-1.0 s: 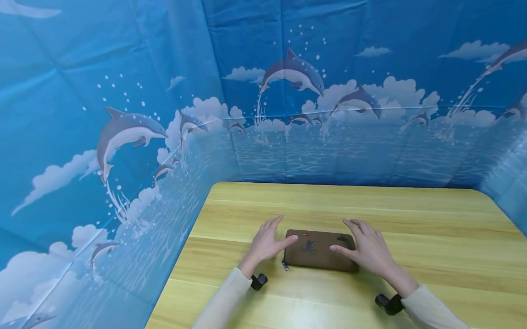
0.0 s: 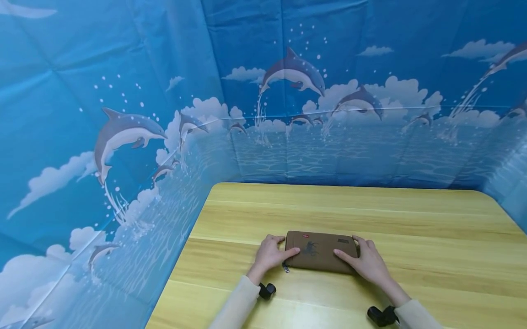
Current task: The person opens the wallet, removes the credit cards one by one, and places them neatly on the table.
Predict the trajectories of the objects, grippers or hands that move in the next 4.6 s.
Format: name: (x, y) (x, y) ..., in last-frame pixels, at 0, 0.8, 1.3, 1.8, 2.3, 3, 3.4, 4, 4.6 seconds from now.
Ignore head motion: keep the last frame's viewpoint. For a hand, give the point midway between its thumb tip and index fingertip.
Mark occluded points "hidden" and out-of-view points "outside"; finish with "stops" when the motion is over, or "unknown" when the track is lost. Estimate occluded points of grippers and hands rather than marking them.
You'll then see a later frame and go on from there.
left hand: (299, 243) (301, 246) (301, 247) (300, 246) (299, 246) (299, 246) (300, 246) (299, 248) (297, 264)

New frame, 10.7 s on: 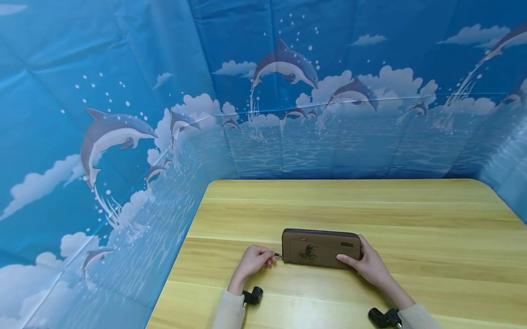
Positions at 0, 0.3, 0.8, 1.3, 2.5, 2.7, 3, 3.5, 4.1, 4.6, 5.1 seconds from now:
left hand: (282, 258) (282, 257) (282, 255) (281, 252) (280, 245) (280, 242) (281, 235) (283, 236) (291, 236) (297, 235) (307, 234)

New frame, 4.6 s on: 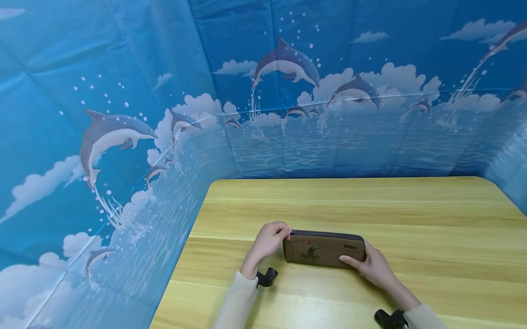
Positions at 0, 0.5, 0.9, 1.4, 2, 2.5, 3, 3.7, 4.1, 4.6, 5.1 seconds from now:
left hand: (298, 234) (309, 233) (321, 235) (333, 236) (340, 237) (346, 238) (352, 239) (349, 239) (342, 239) (335, 241) (318, 228)

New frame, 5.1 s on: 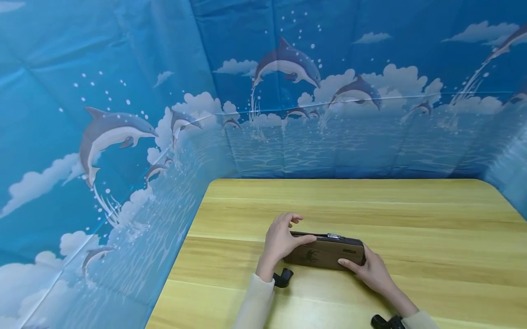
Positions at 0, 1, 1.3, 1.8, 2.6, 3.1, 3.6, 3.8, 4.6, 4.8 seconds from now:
left hand: (317, 229) (310, 252) (310, 254) stops
right hand: (350, 253) (350, 253) (350, 253) (351, 254) (349, 245) (338, 242) (339, 241) (339, 242) (343, 240) (346, 240)

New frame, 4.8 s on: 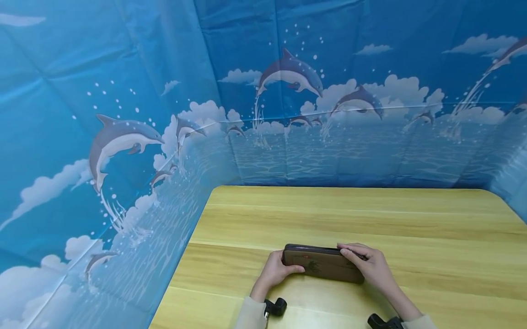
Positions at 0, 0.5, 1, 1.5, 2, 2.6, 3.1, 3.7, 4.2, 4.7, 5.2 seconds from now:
right hand: (349, 248) (355, 250) (362, 253) (361, 251) (363, 251) (365, 250) (371, 254) stops

